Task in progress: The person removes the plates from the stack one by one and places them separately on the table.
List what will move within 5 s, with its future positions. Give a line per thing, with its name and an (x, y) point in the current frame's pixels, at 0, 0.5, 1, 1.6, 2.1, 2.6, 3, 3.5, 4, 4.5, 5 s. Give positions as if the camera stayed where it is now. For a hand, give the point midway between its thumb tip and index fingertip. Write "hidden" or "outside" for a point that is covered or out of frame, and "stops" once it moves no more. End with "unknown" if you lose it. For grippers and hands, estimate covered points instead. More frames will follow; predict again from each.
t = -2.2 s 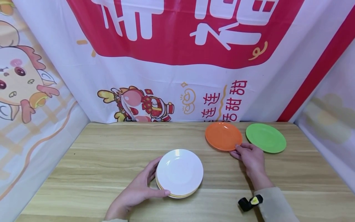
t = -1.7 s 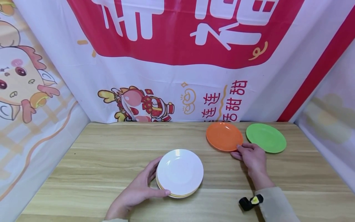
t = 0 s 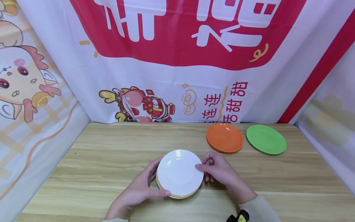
white plate: (180, 172) (180, 172) (181, 172) (182, 171) (183, 171) (182, 171) (182, 170) (182, 169) (182, 166) (183, 162) (186, 155)
right hand: (196, 164) (196, 164) (196, 164) (196, 162) (196, 161) (197, 164) (195, 164) (195, 163) (196, 160) (196, 158) (199, 155)

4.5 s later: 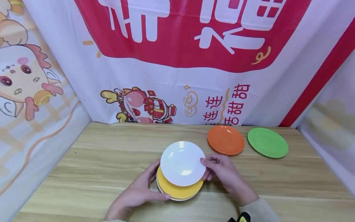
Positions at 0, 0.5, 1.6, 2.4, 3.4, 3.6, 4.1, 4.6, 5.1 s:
white plate: (183, 163) (186, 157) (188, 140) (185, 138) stops
right hand: (197, 160) (200, 157) (199, 144) (195, 143) (194, 145) (194, 145) (194, 146) (193, 146) (197, 144)

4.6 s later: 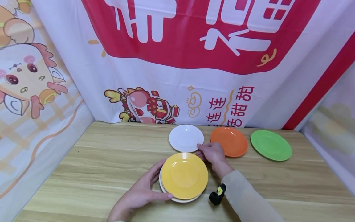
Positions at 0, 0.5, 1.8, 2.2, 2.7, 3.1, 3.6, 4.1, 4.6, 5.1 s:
right hand: (196, 147) (200, 146) (201, 161) (200, 164) (200, 165) (200, 166) (200, 165) (201, 164) (203, 162) (204, 160)

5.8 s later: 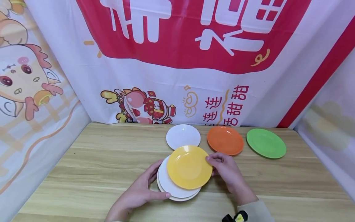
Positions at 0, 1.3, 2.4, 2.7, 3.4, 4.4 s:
yellow plate: (190, 167) (189, 167) (225, 154) (231, 156) (251, 167) (265, 175)
right hand: (204, 157) (203, 155) (238, 149) (245, 152) (264, 164) (278, 172)

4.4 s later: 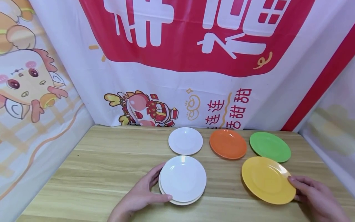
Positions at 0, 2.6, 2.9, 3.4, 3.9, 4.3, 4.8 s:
yellow plate: (268, 180) (281, 189) stops
right hand: (282, 177) (308, 187) (300, 178) (255, 161) (211, 163) (197, 167) (198, 172)

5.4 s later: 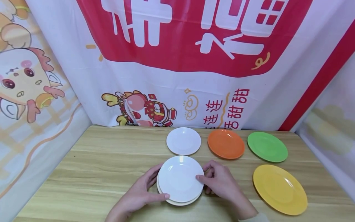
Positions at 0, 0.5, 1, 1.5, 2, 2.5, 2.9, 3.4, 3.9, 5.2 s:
white plate: (181, 179) (181, 178) (181, 179) (182, 179) (181, 178) (182, 178) (187, 176) (193, 174) (195, 173) (216, 168)
right hand: (196, 174) (196, 174) (197, 175) (197, 175) (197, 175) (198, 174) (202, 170) (206, 166) (209, 165) (232, 166)

